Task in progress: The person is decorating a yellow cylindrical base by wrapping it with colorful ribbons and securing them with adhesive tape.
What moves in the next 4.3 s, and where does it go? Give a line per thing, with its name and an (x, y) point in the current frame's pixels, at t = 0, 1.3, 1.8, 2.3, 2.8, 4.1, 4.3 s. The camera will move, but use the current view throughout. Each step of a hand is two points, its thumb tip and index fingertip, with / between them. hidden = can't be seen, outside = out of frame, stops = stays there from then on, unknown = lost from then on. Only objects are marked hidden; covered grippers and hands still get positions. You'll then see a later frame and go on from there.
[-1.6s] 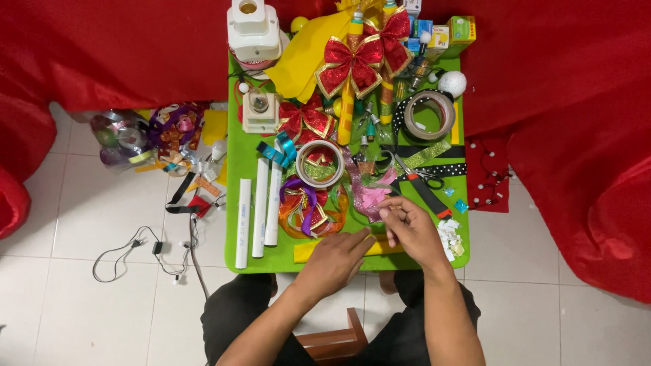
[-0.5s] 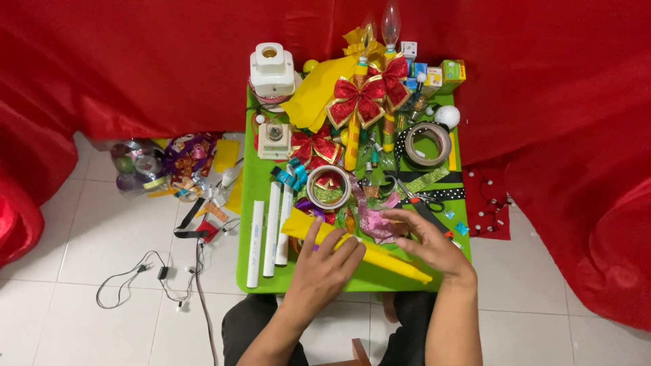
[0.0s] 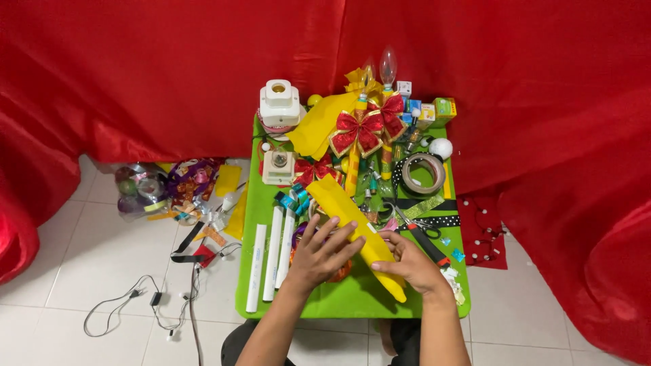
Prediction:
tube wrapped in yellow paper: (357, 236) (335, 226) (335, 226) (339, 229) (333, 226) (276, 206) (280, 205)
left hand: (351, 245)/(365, 236) (336, 223)/(327, 205) (336, 225)/(330, 207) (341, 228)/(336, 210) (331, 220)/(326, 202) (267, 200)/(261, 189) (274, 204)/(268, 190)
right hand: (374, 268)/(371, 237) (346, 235)/(348, 226) (345, 234)/(345, 232) (348, 228)/(348, 227) (356, 225)/(353, 213) (436, 226)/(434, 253) (443, 227)/(433, 262)

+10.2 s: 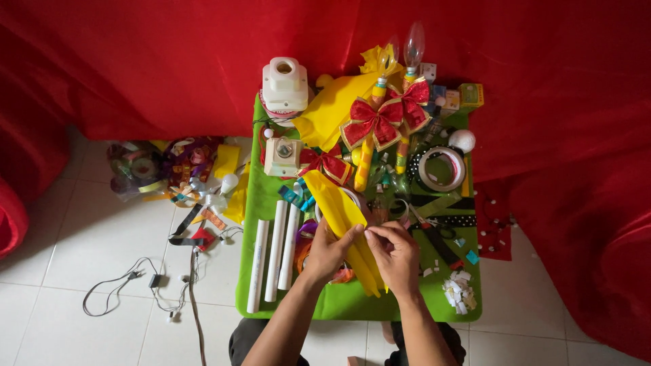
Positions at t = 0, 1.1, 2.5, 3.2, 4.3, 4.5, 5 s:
tube wrapped in yellow paper: (347, 232) (348, 231) (329, 221) (346, 232) (348, 222) (348, 226) (342, 222)
left hand: (360, 227)/(353, 218) (365, 231)/(355, 218) (338, 210)/(326, 202) (348, 215)/(335, 203) (336, 206)/(337, 198) stops
right hand: (365, 233)/(367, 232) (373, 233)/(369, 234) (452, 250)/(454, 249) (438, 247)/(438, 237) (375, 232)/(372, 227) stops

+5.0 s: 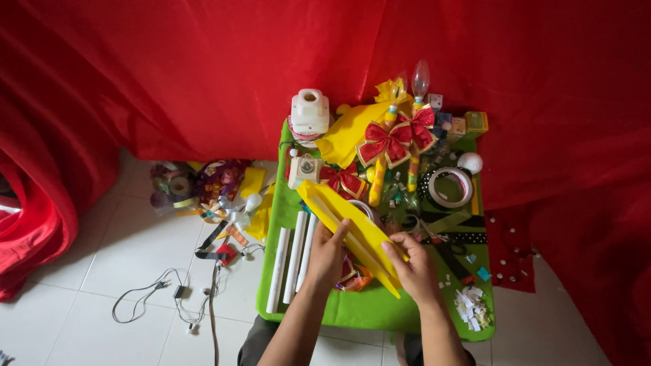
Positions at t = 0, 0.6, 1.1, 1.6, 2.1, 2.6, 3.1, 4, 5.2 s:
tube wrapped in yellow paper: (352, 237) (356, 236) (363, 234) stops
left hand: (345, 223)/(346, 216) (353, 224)/(353, 218) (363, 231)/(356, 208) (366, 233)/(364, 213) (366, 232)/(363, 214) (367, 232)/(358, 214) (361, 228)/(354, 206) (363, 233)/(368, 207) (369, 232)/(341, 193)
right hand: (386, 247)/(384, 244) (367, 261)/(373, 244) (368, 252)/(376, 239) (376, 250)/(381, 238) (389, 242)/(387, 227) (378, 248)/(379, 228) (381, 243)/(380, 228) (388, 247)/(385, 242) (384, 247)/(387, 236)

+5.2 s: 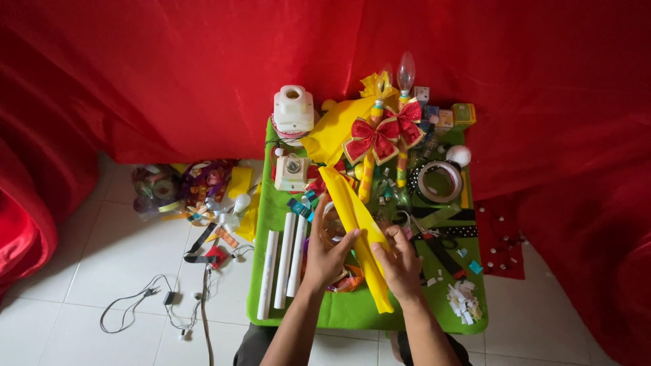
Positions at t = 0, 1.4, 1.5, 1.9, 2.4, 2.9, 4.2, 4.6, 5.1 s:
tube wrapped in yellow paper: (358, 237) (348, 229) (349, 230) (350, 232) stops
left hand: (358, 234)/(329, 195) (348, 229)/(344, 214) (350, 229)/(348, 216) (353, 232)/(351, 218) (351, 230)/(348, 214) (358, 235)/(346, 218) (355, 246)/(359, 227) (351, 251)/(357, 238) (350, 250)/(355, 239)
right hand: (375, 248)/(377, 236) (367, 240)/(367, 230) (369, 240)/(368, 232) (373, 237)/(371, 235) (369, 241)/(367, 242) (360, 244)/(358, 243) (360, 262)/(359, 252) (362, 266)/(359, 250) (364, 272)/(360, 264)

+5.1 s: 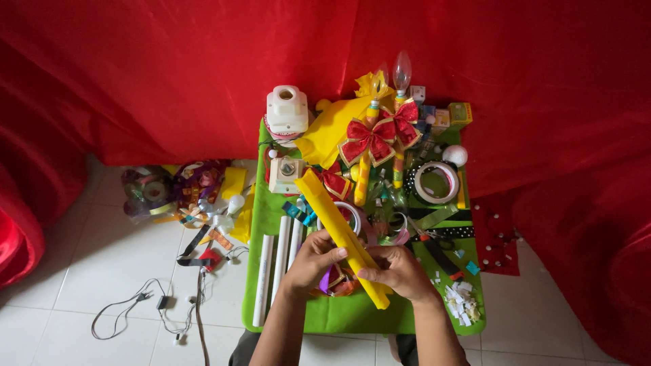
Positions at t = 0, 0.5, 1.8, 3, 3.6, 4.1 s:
tube wrapped in yellow paper: (344, 239) (342, 242) (340, 240) (338, 226) (343, 233) (355, 281)
left hand: (346, 254)/(352, 242) (346, 259)/(354, 248) (346, 254)/(353, 233) (330, 220)/(329, 206) (306, 213)/(306, 199) (321, 251)/(323, 238)
right hand: (361, 275)/(357, 268) (362, 279)/(353, 263) (362, 278)/(353, 262) (362, 257)/(365, 238) (379, 262)/(381, 245) (376, 300)/(368, 292)

